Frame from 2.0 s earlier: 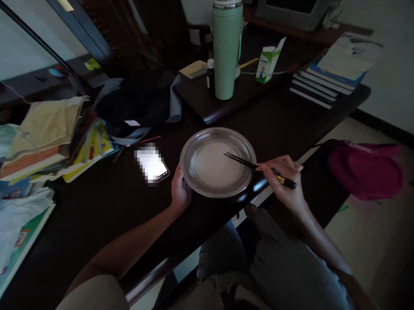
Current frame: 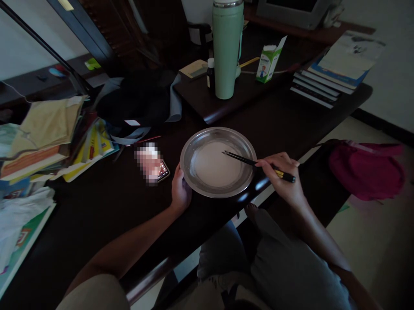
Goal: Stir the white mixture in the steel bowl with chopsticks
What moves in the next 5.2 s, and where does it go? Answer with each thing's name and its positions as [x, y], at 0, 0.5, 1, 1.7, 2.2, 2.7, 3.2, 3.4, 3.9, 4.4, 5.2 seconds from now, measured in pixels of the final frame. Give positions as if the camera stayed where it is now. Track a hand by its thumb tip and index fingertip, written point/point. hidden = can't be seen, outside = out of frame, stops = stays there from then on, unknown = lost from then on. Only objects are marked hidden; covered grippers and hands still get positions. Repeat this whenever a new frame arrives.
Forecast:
pair of black chopsticks with gold bands: [259, 165] [255, 181] [263, 167] [242, 170] [272, 177] [243, 168] [274, 177] [258, 183] [261, 165] [255, 181] [275, 172]
right hand: [260, 160]/[255, 168] [254, 175]/[252, 186] [264, 161]/[259, 170] [243, 165]/[239, 174] [270, 168]/[266, 179] [244, 165]/[240, 173] [271, 168]/[268, 180] [257, 175]/[254, 186] [261, 161]/[256, 169] [256, 173]/[253, 183] [273, 166]/[269, 175]

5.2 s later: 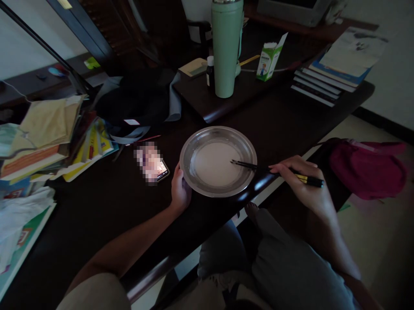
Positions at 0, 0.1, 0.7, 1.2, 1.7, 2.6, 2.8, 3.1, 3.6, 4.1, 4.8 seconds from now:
pair of black chopsticks with gold bands: [277, 171] [278, 176] [245, 169] [277, 178] [248, 167] [243, 169] [260, 166] [279, 178] [246, 167] [272, 181] [264, 167]
right hand: [274, 165]/[270, 174] [275, 167]/[272, 179] [247, 165]/[242, 173] [274, 168]/[271, 180] [247, 163]/[244, 171] [244, 167]/[239, 174] [261, 161]/[256, 170] [276, 168]/[272, 180] [247, 164]/[242, 172] [270, 172]/[266, 183] [266, 162]/[260, 172]

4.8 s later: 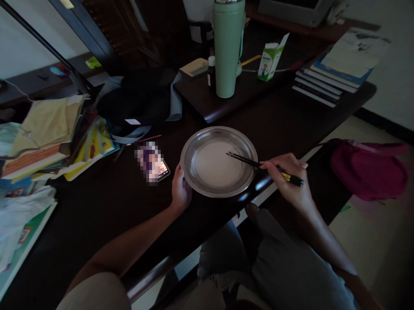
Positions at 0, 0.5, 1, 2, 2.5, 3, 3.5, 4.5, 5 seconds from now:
pair of black chopsticks with gold bands: [265, 167] [256, 181] [268, 168] [260, 169] [254, 181] [258, 167] [263, 182] [263, 182] [252, 166]
right hand: [266, 162]/[260, 171] [255, 174]/[251, 184] [268, 161]/[263, 171] [261, 163]/[256, 173] [255, 174]/[251, 185] [260, 163]/[254, 172] [262, 175]/[259, 186] [262, 174]/[259, 185] [254, 163]/[249, 170]

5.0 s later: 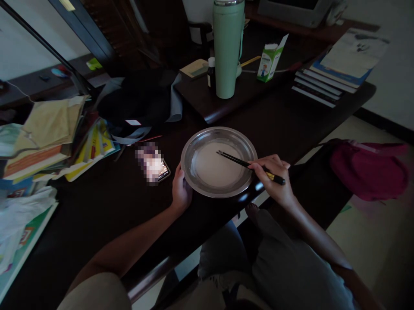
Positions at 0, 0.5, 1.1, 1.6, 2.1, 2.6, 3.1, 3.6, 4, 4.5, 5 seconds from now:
pair of black chopsticks with gold bands: [250, 166] [265, 181] [258, 166] [264, 183] [247, 165] [268, 181] [249, 166] [269, 180] [243, 171] [272, 170] [246, 176]
right hand: [253, 163]/[248, 171] [264, 174]/[261, 184] [259, 163]/[254, 171] [262, 175]/[260, 186] [249, 163]/[245, 170] [265, 174]/[262, 184] [250, 163]/[246, 170] [267, 173]/[264, 183] [244, 168]/[240, 175] [270, 164]/[267, 174] [246, 170]/[243, 179]

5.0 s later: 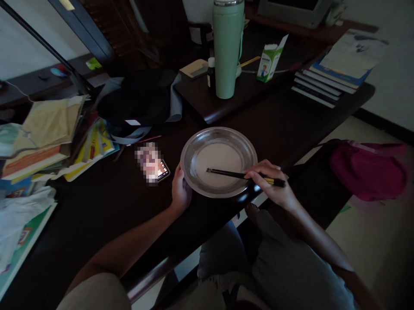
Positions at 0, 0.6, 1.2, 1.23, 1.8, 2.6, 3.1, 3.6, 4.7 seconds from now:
pair of black chopsticks with gold bands: [246, 177] [274, 174] [250, 167] [252, 168] [255, 183] [274, 177] [239, 173] [274, 173] [272, 172]
right hand: [247, 171]/[243, 180] [272, 166]/[268, 177] [251, 164]/[246, 171] [254, 163]/[248, 171] [255, 174]/[252, 186] [272, 168]/[268, 179] [242, 171]/[237, 179] [273, 166]/[268, 175] [271, 165]/[266, 175]

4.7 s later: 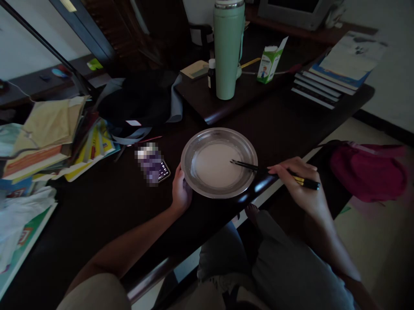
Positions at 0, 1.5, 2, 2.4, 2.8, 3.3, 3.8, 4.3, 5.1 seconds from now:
pair of black chopsticks with gold bands: [275, 172] [245, 178] [269, 168] [275, 182] [245, 170] [279, 176] [246, 168] [279, 174] [261, 166]
right hand: [274, 166]/[268, 176] [247, 173]/[243, 183] [270, 162]/[264, 173] [271, 171]/[267, 184] [247, 166]/[242, 175] [277, 167]/[272, 177] [248, 165]/[242, 173] [279, 164]/[274, 176] [263, 161]/[258, 170]

